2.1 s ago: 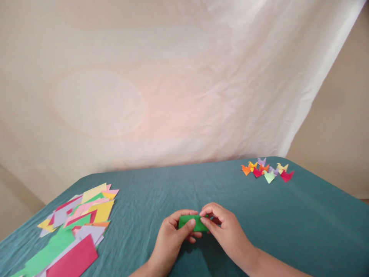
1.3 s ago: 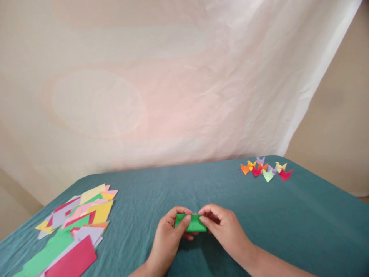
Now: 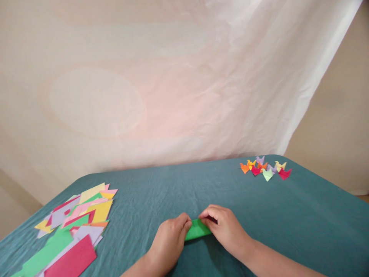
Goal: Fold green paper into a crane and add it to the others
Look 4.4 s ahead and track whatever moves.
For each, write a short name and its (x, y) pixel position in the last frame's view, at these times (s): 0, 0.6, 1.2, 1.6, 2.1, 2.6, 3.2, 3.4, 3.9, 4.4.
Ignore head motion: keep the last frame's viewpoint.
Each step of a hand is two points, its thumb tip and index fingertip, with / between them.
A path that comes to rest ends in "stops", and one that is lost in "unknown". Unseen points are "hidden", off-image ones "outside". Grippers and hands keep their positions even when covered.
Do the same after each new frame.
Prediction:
small green origami paper: (196, 229) (197, 231) (196, 230) (195, 231) (195, 230) (196, 225) (196, 222) (196, 219) (195, 218) (194, 213)
left hand: (189, 222)/(192, 231) (188, 231)/(199, 234) (192, 235)/(196, 239) (188, 238)/(194, 231) (177, 236)/(190, 223) (185, 233)/(187, 231) (186, 231)/(193, 232) (186, 226)/(192, 227) (187, 223)/(191, 227) (187, 221)/(187, 229)
right hand: (205, 219)/(200, 224) (204, 221)/(201, 228) (201, 244)/(199, 246) (204, 241)/(210, 246) (216, 223)/(217, 237) (206, 235)/(204, 231) (209, 233)/(198, 209) (207, 225)/(205, 223) (204, 217)/(207, 224) (203, 220)/(212, 228)

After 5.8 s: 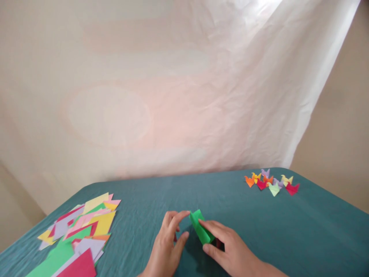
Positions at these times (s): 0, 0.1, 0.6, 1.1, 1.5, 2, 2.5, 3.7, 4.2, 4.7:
small green origami paper: (201, 228) (199, 231) (198, 238) (196, 230) (200, 235) (199, 224) (198, 220) (204, 207) (205, 210) (205, 213)
left hand: (186, 235)/(190, 217) (189, 240)/(196, 223) (188, 243)/(201, 231) (182, 233)/(189, 233) (190, 240)/(194, 238) (193, 236)/(194, 240) (193, 232)/(195, 239) (201, 212)/(201, 216) (202, 218)/(204, 221) (204, 219)/(207, 221)
right hand: (205, 251)/(197, 226) (204, 249)/(194, 227) (205, 248)/(194, 241) (210, 235)/(202, 232) (212, 240)/(200, 235) (208, 235)/(206, 237) (210, 227)/(211, 229) (211, 213)/(211, 217) (212, 214)/(211, 216) (209, 218)/(209, 222)

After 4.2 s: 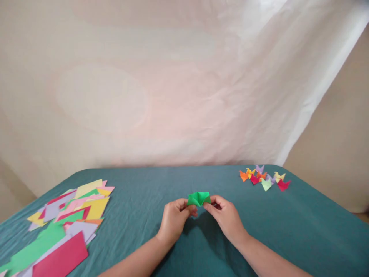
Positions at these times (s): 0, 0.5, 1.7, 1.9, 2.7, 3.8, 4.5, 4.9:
small green origami paper: (199, 199) (198, 202) (198, 210) (199, 211) (200, 211) (199, 212) (200, 208) (201, 207)
left hand: (195, 207)/(196, 209) (198, 208)/(200, 210) (201, 208)/(205, 210) (201, 208)/(204, 212) (203, 210)/(202, 214) (198, 208)/(197, 211) (198, 207)/(199, 216) (199, 207)/(200, 217)

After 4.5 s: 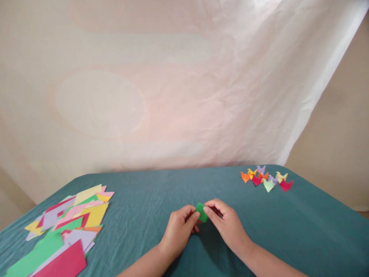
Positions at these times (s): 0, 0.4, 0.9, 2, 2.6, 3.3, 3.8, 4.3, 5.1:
small green origami paper: (201, 212) (202, 211) (202, 212) (208, 225) (199, 212) (202, 219) (202, 214) stops
left hand: (200, 212)/(200, 222) (201, 212)/(202, 222) (204, 218)/(204, 218) (205, 217)/(206, 235) (200, 212)/(201, 215) (201, 216)/(203, 223) (200, 215)/(201, 220) (202, 215)/(198, 220) (201, 212)/(196, 215)
right hand: (206, 209)/(205, 213) (205, 210)/(203, 210) (205, 210)/(204, 213) (205, 210)/(208, 220) (204, 214)/(204, 218) (206, 212)/(205, 218) (204, 215)/(205, 220) (205, 210)/(205, 213) (204, 213)/(206, 220)

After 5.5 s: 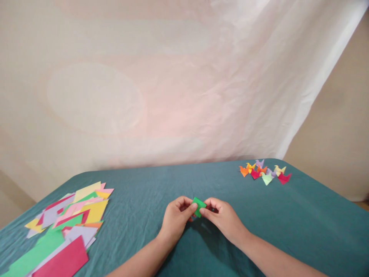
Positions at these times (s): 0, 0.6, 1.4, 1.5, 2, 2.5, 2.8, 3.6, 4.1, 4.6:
small green origami paper: (198, 207) (198, 208) (202, 211) (202, 212) (203, 222) (200, 210) (201, 207) (197, 202) (200, 207) (199, 211)
left hand: (199, 205)/(196, 209) (202, 211)/(197, 216) (211, 221)/(205, 226) (209, 222)/(204, 224) (206, 218)/(203, 223) (202, 209)/(198, 216) (202, 211)/(199, 219) (203, 210)/(201, 215) (198, 205)/(202, 208) (197, 208)/(199, 212)
right hand: (201, 209)/(204, 215) (205, 204)/(205, 215) (207, 202)/(206, 212) (207, 203)/(206, 212) (203, 209)/(204, 216) (203, 204)/(204, 210) (204, 202)/(207, 210) (204, 203)/(205, 211) (206, 202)/(205, 207) (205, 206)/(204, 206)

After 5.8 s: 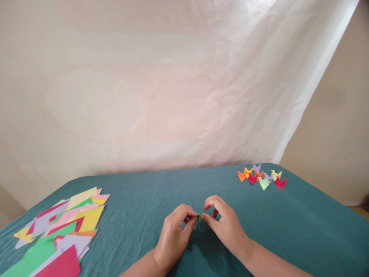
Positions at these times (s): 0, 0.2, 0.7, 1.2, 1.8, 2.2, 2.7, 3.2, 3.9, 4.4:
small green origami paper: (198, 219) (199, 219) (199, 221) (199, 221) (198, 223) (196, 219) (197, 214) (197, 213) (204, 228) (204, 230)
left hand: (195, 218)/(198, 221) (194, 218)/(197, 220) (196, 218)/(199, 221) (197, 219)/(199, 214) (197, 219)/(198, 224) (199, 222)/(196, 224) (198, 215)/(195, 223) (197, 213)/(196, 220) (205, 224)/(202, 229) (206, 223)/(205, 231)
right hand: (204, 214)/(206, 212) (203, 214)/(207, 215) (203, 220)/(202, 222) (202, 218)/(201, 221) (202, 218)/(201, 222) (201, 217)/(201, 219) (202, 212)/(204, 219) (202, 212)/(205, 218) (203, 213)/(204, 222) (202, 215)/(204, 225)

